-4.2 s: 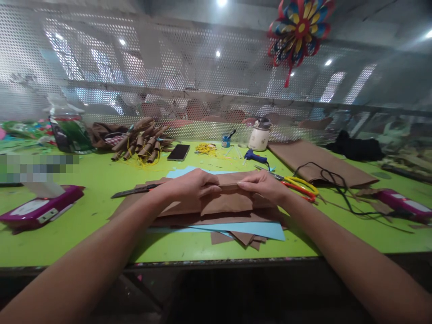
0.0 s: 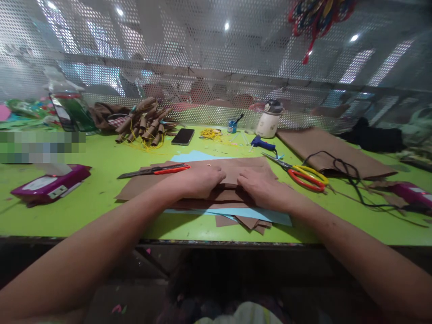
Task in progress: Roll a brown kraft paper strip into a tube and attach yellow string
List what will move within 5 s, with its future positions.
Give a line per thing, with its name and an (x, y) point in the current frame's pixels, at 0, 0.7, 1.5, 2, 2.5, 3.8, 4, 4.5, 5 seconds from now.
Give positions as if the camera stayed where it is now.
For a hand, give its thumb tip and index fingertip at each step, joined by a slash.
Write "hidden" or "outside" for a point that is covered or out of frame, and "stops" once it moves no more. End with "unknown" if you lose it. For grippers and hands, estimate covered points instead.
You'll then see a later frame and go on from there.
pleated brown kraft paper strip: (230, 187) (228, 175) (231, 178) (232, 179) (232, 180) (250, 183) (250, 167) (257, 157) (229, 181)
left hand: (216, 186)/(216, 187) (229, 174)/(217, 184) (233, 179)/(233, 181) (229, 181)/(229, 183) (225, 181)/(223, 182) (240, 191)/(239, 204) (236, 177)/(239, 185) (233, 182)/(232, 186) (224, 155)/(223, 160)
right hand: (245, 187)/(243, 190) (241, 177)/(243, 183) (236, 177)/(233, 183) (237, 178)/(237, 181) (238, 179)/(236, 183) (252, 194)/(238, 190) (255, 168)/(245, 160) (260, 149)/(254, 147) (233, 180)/(226, 180)

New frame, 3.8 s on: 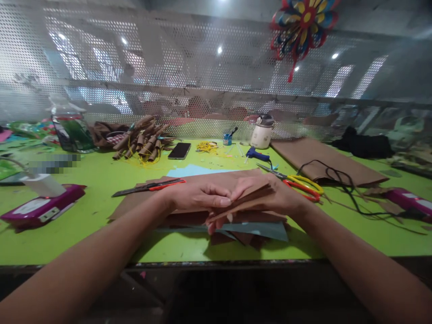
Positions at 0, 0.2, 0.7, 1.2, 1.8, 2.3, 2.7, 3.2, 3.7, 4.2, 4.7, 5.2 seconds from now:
pleated brown kraft paper strip: (243, 199) (243, 183) (251, 171) (225, 195) (222, 197) (225, 200) (226, 200) (226, 199) (225, 200) (224, 202) stops
left hand: (234, 208)/(234, 220) (230, 193)/(234, 200) (229, 197)/(228, 200) (218, 171)/(218, 175) (215, 194)/(212, 198) (221, 198)/(219, 200) (218, 200)/(212, 202) (208, 202)/(212, 204) (207, 206)/(210, 205) (204, 205)/(209, 204) (205, 205)/(206, 205) (208, 206)/(208, 205)
right hand: (244, 211)/(232, 206) (248, 183)/(238, 176) (253, 163)/(247, 162) (229, 194)/(222, 195) (231, 195)/(227, 195) (230, 199)/(232, 200) (232, 200)/(234, 201) (239, 201)/(239, 204) (235, 203)/(234, 203) (234, 203)/(236, 205) stops

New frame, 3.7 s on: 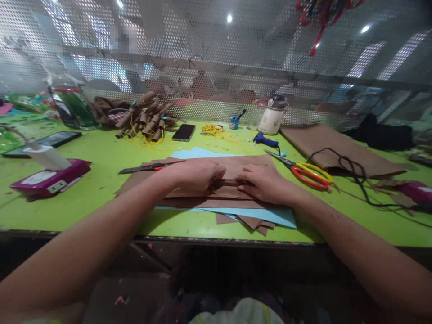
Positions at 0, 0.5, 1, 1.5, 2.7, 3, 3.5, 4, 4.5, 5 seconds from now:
pleated brown kraft paper strip: (229, 183) (228, 184) (227, 184) (226, 184) (222, 171) (229, 171) (232, 172) (234, 172) stops
left hand: (210, 187)/(214, 186) (208, 186)/(213, 186) (208, 186)/(210, 187) (211, 187)/(211, 187) (225, 166)/(227, 175) (227, 170)/(230, 174) (229, 175)/(232, 177) (230, 178)/(223, 181) (232, 178)/(231, 180) (229, 172)/(217, 178)
right hand: (240, 186)/(238, 186) (238, 186)/(240, 188) (238, 188)/(242, 191) (239, 187)/(240, 191) (234, 175)/(228, 168) (236, 174)/(229, 166) (239, 170)/(236, 174) (242, 171)/(243, 180) (241, 173)/(234, 174) (246, 169)/(254, 180)

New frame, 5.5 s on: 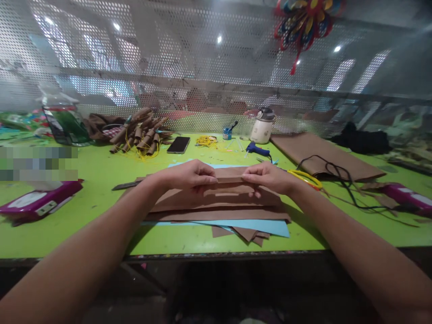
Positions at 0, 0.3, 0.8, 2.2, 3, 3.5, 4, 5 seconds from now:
pleated brown kraft paper strip: (229, 181) (233, 177) (255, 188) (225, 194) (228, 195) (228, 194) (226, 195) (229, 180)
left hand: (219, 185)/(209, 190) (219, 181)/(210, 189) (232, 191)/(226, 199) (221, 194)/(220, 198) (210, 197)/(216, 197) (215, 199)/(215, 198) (216, 200)/(214, 200) (228, 188)/(231, 192)
right hand: (243, 179)/(247, 187) (250, 165)/(248, 180) (244, 199)/(235, 189) (228, 194)/(227, 196) (239, 195)/(236, 196) (244, 195)/(240, 197) (236, 196)/(236, 197) (236, 186)/(229, 177)

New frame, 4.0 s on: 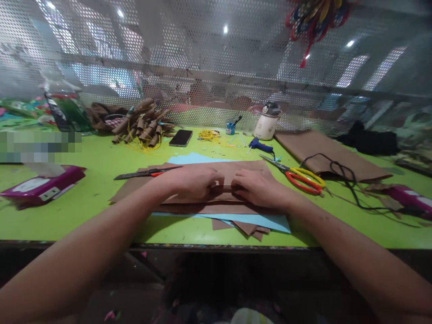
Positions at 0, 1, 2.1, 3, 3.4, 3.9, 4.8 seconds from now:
pleated brown kraft paper strip: (227, 189) (231, 174) (230, 175) (234, 178) stops
left hand: (216, 194)/(214, 193) (229, 181)/(232, 186) (226, 184)/(228, 184) (240, 180)/(238, 189) (234, 181)/(221, 189) (236, 180)/(226, 188) (225, 187)/(214, 191)
right hand: (236, 191)/(237, 191) (238, 181)/(230, 171) (240, 177)/(235, 177) (238, 176)/(239, 182) (241, 171)/(248, 178) (234, 172)/(242, 183) (245, 169)/(251, 179)

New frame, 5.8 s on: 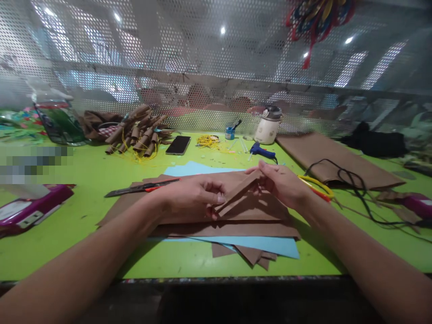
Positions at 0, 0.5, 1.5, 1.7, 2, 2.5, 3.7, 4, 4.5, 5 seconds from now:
pleated brown kraft paper strip: (239, 193) (235, 201) (239, 194) (242, 198) (242, 199) (238, 198) (236, 199) stops
left hand: (228, 202)/(228, 203) (237, 209)/(238, 209) (240, 206)/(248, 204) (247, 211)/(250, 206) (245, 207)/(247, 210) (242, 204)/(243, 210) (240, 206)/(239, 207) (244, 204)/(238, 208) (245, 202)/(242, 204) (242, 202)/(244, 204)
right hand: (257, 164)/(246, 175) (247, 173)/(235, 173) (244, 186)/(239, 163) (239, 191)/(239, 162) (238, 193)/(238, 163) (237, 192)/(236, 164) (242, 187)/(235, 168) (239, 188)/(236, 169) stops

